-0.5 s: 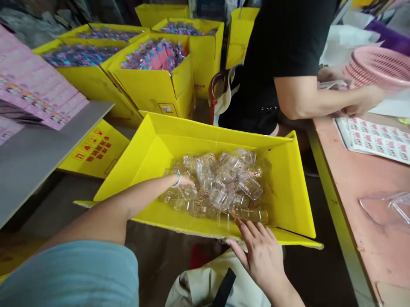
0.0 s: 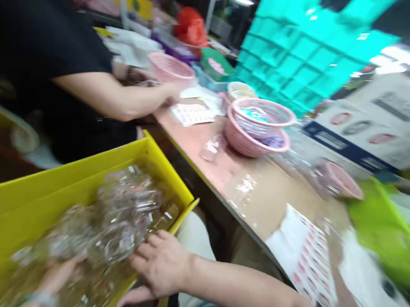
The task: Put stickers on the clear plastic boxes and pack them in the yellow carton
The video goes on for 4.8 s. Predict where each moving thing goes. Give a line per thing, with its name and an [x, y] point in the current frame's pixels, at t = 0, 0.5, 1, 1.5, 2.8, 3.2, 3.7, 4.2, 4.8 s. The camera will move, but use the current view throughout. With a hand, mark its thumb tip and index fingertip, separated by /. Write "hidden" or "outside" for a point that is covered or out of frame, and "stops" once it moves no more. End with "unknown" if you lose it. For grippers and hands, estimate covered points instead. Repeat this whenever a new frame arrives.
stack of sticker sheets: [304, 256] [304, 256] [317, 246] [332, 258] stops
right hand: outside/[135, 264] [294, 306]/[290, 267] outside/[388, 301] outside outside outside unknown

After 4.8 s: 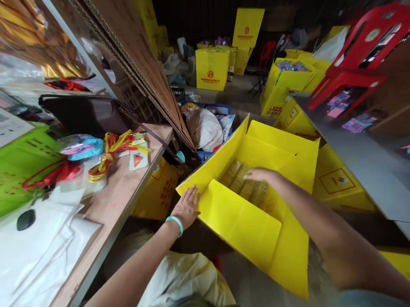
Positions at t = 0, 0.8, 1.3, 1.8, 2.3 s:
open yellow carton: [253, 196] [209, 242] [229, 220] [229, 198] [227, 181]
left hand: [197, 210]/[199, 193] [158, 264]/[165, 240] outside/[129, 279] outside/[146, 274] [146, 268]/[154, 249]
right hand: [251, 180]/[255, 177] [180, 296]/[173, 263] [187, 258]/[186, 233] [205, 226]/[211, 220] [186, 200]/[195, 194]

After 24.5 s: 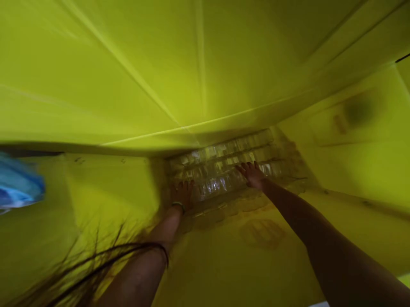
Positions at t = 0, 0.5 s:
row of nested clear plastic boxes: [218, 183] [256, 196]
left hand: [192, 203]/[195, 182] [205, 224]/[205, 179]
right hand: [249, 181]/[235, 165] [322, 174]/[300, 145]

